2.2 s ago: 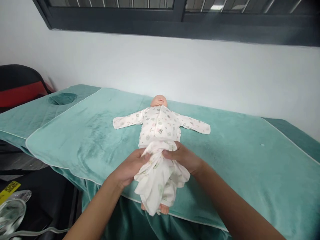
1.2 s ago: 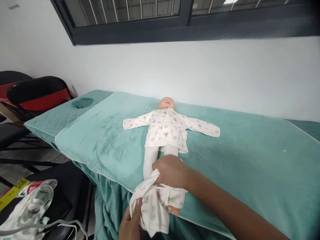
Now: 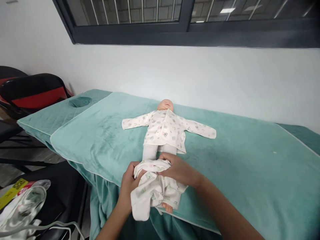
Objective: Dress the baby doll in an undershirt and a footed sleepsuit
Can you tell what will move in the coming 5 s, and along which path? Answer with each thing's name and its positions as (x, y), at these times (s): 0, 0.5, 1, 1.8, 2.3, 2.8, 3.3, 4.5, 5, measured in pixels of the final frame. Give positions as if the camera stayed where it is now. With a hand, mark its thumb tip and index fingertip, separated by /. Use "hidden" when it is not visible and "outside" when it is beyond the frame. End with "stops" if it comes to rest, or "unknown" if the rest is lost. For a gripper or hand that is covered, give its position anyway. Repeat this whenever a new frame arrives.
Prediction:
white printed baby pants: (155, 187) (156, 185) (156, 189) (156, 181) (152, 178) (155, 169) (158, 174) (156, 172) (158, 175)
left hand: (146, 168)/(144, 170) (153, 191)/(149, 175) (149, 186)/(149, 178) (144, 179)/(145, 162) (139, 159)/(139, 154) (137, 142)/(136, 135) (156, 138)/(159, 134) (153, 150)/(153, 148) (147, 150)/(150, 147)
right hand: (158, 174)/(160, 167) (161, 168)/(160, 166) (161, 176)/(159, 169) (168, 161)/(158, 156) (162, 163)/(157, 156) (166, 146)/(167, 142) (174, 134)/(174, 137) (178, 152)/(179, 154) (162, 162)/(162, 159)

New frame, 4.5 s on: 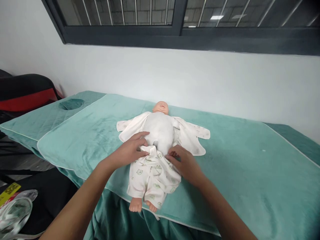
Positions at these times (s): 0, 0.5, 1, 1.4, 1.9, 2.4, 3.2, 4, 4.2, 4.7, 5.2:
white printed baby pants: (152, 175) (153, 178) (156, 176) (156, 181) (153, 174) (155, 177) (153, 162) (158, 156) stops
baby doll: (158, 139) (158, 139) (158, 139) (158, 139) (158, 139) (158, 139) (158, 139) (149, 129) (148, 131) (150, 133) (154, 135)
left hand: (148, 153)/(148, 150) (142, 153)/(145, 149) (142, 152)/(144, 155) (141, 158)/(137, 161) (148, 145)/(146, 148) (140, 150)/(135, 153) (144, 125)/(143, 124) (146, 126)/(147, 128) (145, 127)/(145, 132) (147, 129)/(148, 128) (144, 128)/(144, 124)
right hand: (173, 153)/(174, 155) (157, 164)/(157, 161) (166, 152)/(179, 161) (174, 172)/(182, 178) (151, 155)/(159, 156) (176, 163)/(186, 163) (172, 131)/(168, 127) (169, 135)/(168, 131) (169, 135)/(167, 129) (166, 134)/(165, 128) (170, 132)/(169, 127)

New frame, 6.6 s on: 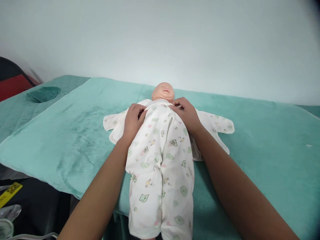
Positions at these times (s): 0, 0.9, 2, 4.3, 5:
baby doll: (162, 139) (162, 139) (163, 142) (162, 138) (163, 146)
left hand: (146, 111)/(147, 111) (143, 109)/(146, 105) (151, 126)/(150, 126) unknown
right hand: (170, 107)/(172, 108) (176, 107)/(175, 105) (184, 129)/(184, 129) (181, 123)/(181, 127) outside/(160, 234)

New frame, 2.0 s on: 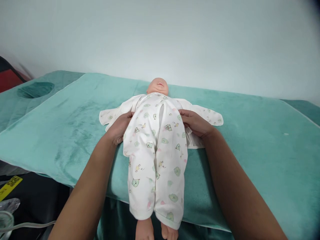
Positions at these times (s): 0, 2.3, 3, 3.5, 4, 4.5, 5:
white printed baby pants: (157, 152) (158, 150) (157, 152) (156, 162) (159, 165) (161, 163) (161, 166)
right hand: (176, 120)/(176, 120) (174, 115)/(174, 119) (165, 223)/(152, 207) (155, 236)/(144, 239) outside outside outside

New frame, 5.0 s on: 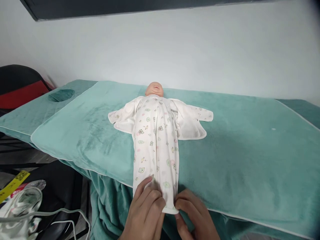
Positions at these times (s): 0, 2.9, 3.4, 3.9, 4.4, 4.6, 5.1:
left hand: (159, 203)/(167, 204) (145, 134)/(150, 134) (144, 139)/(149, 137) (141, 144)/(147, 148) (117, 123)/(113, 121) (120, 123)/(113, 119) (120, 125)/(119, 122)
right hand: (180, 213)/(174, 214) (162, 140)/(158, 133) (178, 140)/(172, 147) (199, 144)/(185, 145) (201, 128)/(200, 127) (192, 126)/(196, 128) (182, 103)/(177, 99)

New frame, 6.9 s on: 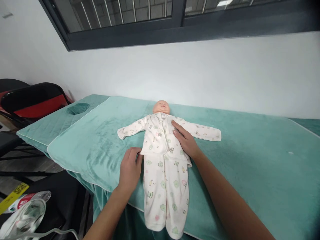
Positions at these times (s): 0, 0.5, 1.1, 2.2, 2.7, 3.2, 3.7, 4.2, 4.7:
left hand: (141, 154)/(143, 154) (143, 161)/(146, 161) (122, 137)/(120, 133) (115, 137)/(118, 128) (163, 113)/(159, 117) (164, 108)/(164, 109) (163, 112)/(161, 115) (166, 109)/(164, 113) (166, 107)/(163, 113)

